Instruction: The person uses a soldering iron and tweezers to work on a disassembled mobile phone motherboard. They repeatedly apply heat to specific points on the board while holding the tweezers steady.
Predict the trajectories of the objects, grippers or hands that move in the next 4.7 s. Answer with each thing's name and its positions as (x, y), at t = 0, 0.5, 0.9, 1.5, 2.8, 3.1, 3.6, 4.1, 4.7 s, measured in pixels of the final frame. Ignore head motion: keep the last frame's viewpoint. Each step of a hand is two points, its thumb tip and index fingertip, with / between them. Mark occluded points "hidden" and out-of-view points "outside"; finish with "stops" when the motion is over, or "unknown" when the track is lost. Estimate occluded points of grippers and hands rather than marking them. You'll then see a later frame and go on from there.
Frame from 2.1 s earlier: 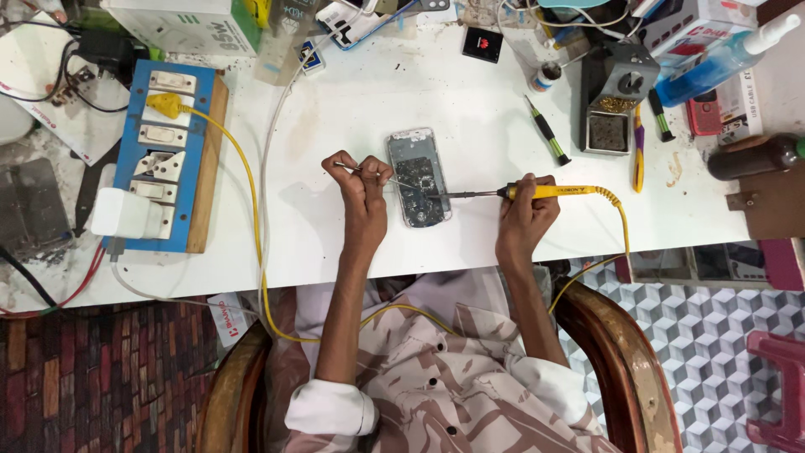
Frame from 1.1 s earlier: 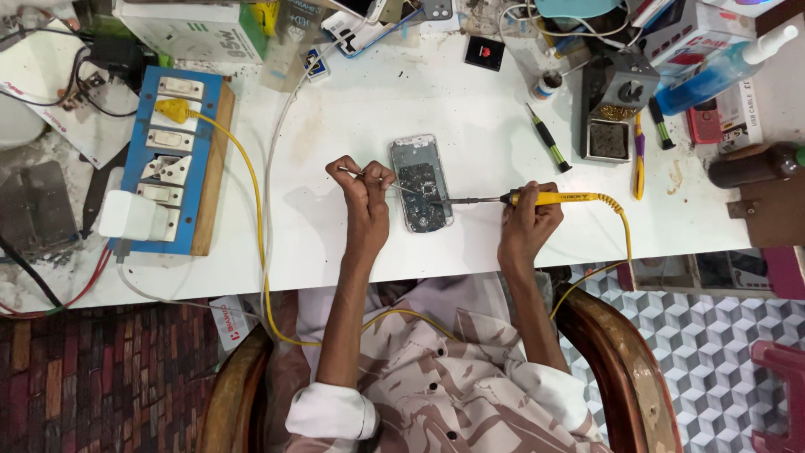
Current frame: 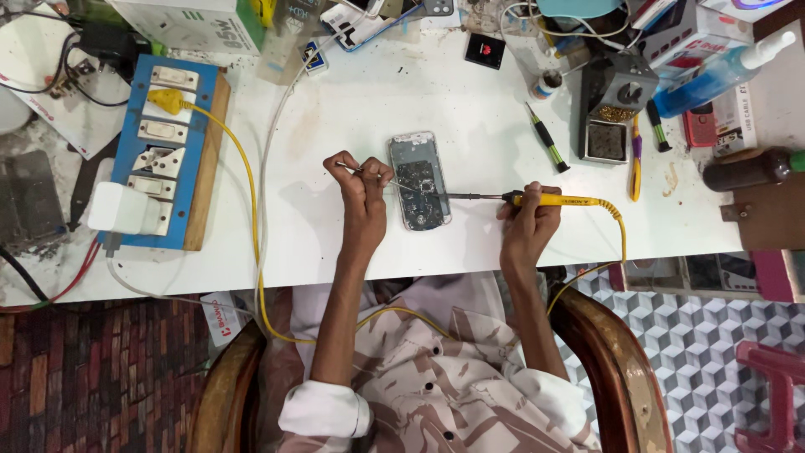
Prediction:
yellow soldering iron: (542, 199) (546, 203) (544, 200) (531, 209) (537, 205) (541, 204) (558, 217) (527, 218) (531, 219)
right hand: (537, 184)/(525, 195) (542, 189)/(531, 199) (538, 185)/(529, 196) (524, 195)/(517, 210) (533, 186)/(524, 201) (535, 190)/(530, 197) (560, 203)/(542, 212) (519, 203)/(518, 210) (522, 206)/(521, 214)

